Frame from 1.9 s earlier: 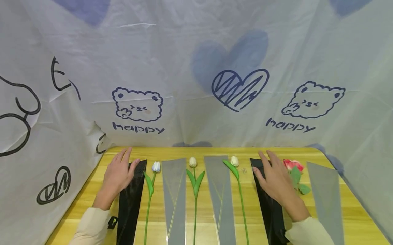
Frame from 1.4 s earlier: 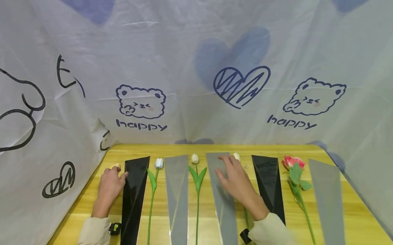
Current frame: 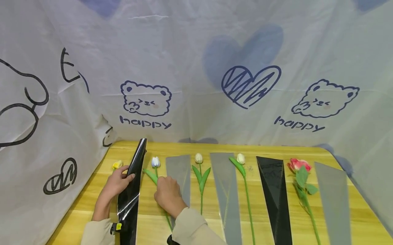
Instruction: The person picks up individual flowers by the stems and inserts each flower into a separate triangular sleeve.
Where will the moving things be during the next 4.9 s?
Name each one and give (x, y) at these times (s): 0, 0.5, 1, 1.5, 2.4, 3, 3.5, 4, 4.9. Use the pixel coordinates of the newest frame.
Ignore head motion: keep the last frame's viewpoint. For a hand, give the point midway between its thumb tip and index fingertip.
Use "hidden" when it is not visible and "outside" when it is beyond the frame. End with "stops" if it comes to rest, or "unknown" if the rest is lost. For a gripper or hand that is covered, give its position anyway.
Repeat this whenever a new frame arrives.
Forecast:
black triangular flower sleeve: (131, 191) (146, 191) (159, 190) (174, 184) (183, 183) (186, 184) (193, 184) (194, 184) (198, 180)
blue-white tulip: (160, 191) (181, 185) (211, 170) (233, 159) (237, 153) (260, 139) (275, 137) (247, 139) (220, 149)
left hand: (136, 169) (151, 172) (164, 170) (177, 161) (187, 165) (193, 173) (198, 175) (199, 174) (205, 170)
right hand: (161, 189) (180, 178) (208, 163) (229, 152) (235, 150) (254, 139) (267, 136) (241, 140) (216, 151)

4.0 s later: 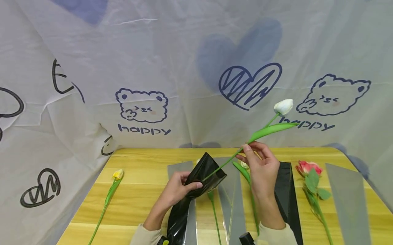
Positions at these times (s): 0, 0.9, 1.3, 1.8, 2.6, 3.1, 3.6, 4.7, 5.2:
black triangular flower sleeve: (193, 193) (197, 190) (198, 191) (200, 188) (201, 192) (197, 192) (198, 192) (199, 189) (200, 186)
blue-white tulip: (249, 143) (220, 154) (216, 161) (216, 160) (221, 166) (212, 171) (211, 173) (207, 170) (205, 167)
left hand: (200, 181) (205, 176) (207, 175) (204, 176) (208, 179) (206, 175) (208, 174) (205, 172) (206, 165)
right hand: (241, 144) (216, 156) (212, 163) (224, 155) (234, 148) (223, 153) (221, 156) (234, 142) (228, 156)

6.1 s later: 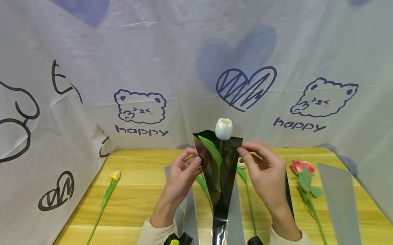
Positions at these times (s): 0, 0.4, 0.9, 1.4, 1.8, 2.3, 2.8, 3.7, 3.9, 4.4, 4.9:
black triangular flower sleeve: (219, 182) (215, 187) (221, 177) (209, 180) (218, 174) (216, 169) (217, 162) (232, 155) (234, 158) (200, 157) (151, 191)
blue-white tulip: (219, 167) (217, 167) (222, 163) (210, 165) (215, 159) (211, 161) (215, 159) (229, 159) (232, 162) (200, 147) (154, 174)
left hand: (200, 155) (206, 157) (199, 152) (202, 151) (199, 149) (198, 148) (201, 141) (223, 162) (232, 169) (201, 163) (157, 181)
right hand: (235, 149) (222, 155) (233, 146) (219, 150) (227, 145) (231, 143) (241, 130) (245, 122) (249, 123) (254, 126) (233, 148)

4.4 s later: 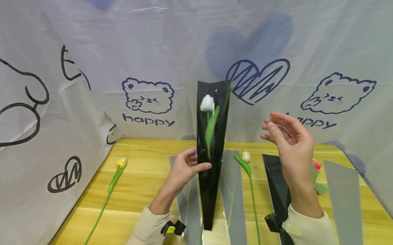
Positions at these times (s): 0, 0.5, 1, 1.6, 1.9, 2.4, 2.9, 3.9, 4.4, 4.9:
black triangular flower sleeve: (211, 150) (161, 180) (155, 189) (151, 184) stops
blue-white tulip: (209, 140) (161, 164) (157, 173) stops
yellow tulip: (109, 194) (109, 194) (109, 194) (109, 194) (109, 194) (109, 194) (106, 195) (149, 191) (202, 173) (230, 167)
gray translucent flower sleeve: (189, 201) (189, 201) (189, 201) (189, 201) (189, 201) (189, 201) (189, 201) (189, 201) (189, 201) (196, 193)
left hand: (207, 156) (163, 172) (152, 174) (142, 169) (104, 160) (89, 170) (86, 170) (123, 167) (175, 165) (183, 168)
right hand: (264, 121) (240, 142) (240, 151) (210, 159) (162, 180) (114, 193) (106, 203) (148, 191) (197, 172) (221, 164)

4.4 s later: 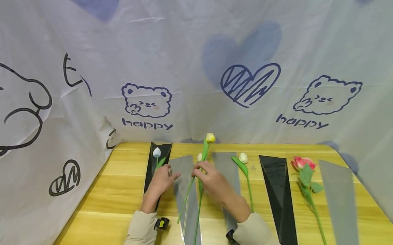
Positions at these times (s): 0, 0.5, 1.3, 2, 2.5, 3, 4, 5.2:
yellow tulip: (198, 171) (224, 166) (226, 165) (232, 175) (235, 167) (244, 152) (253, 139) (270, 131)
gray translucent flower sleeve: (187, 197) (191, 187) (192, 169) (195, 169) (201, 166) (209, 160) (213, 163) (217, 161)
left hand: (174, 167) (182, 170) (182, 158) (187, 160) (191, 160) (198, 164) (202, 162) (208, 168)
right hand: (195, 172) (218, 165) (222, 163) (226, 163) (230, 159) (239, 151) (247, 139) (259, 134)

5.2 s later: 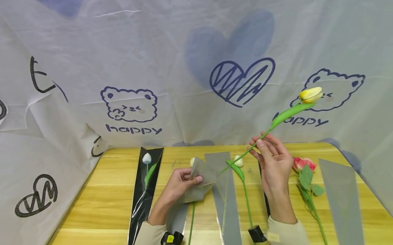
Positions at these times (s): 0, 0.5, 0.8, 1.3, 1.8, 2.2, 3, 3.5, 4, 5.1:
yellow tulip: (266, 133) (235, 145) (226, 147) (217, 160) (216, 164) (216, 163) (217, 167) (220, 167) (212, 175) (214, 177)
gray translucent flower sleeve: (194, 190) (198, 190) (195, 191) (195, 191) (196, 191) (196, 188) (199, 189) (201, 191) (199, 193) (204, 193)
left hand: (201, 175) (203, 173) (203, 170) (205, 169) (207, 171) (203, 169) (208, 173) (211, 174) (210, 170) (216, 176)
right hand: (254, 137) (229, 148) (219, 154) (212, 164) (214, 164) (235, 146) (230, 149) (233, 146) (221, 155) (220, 149)

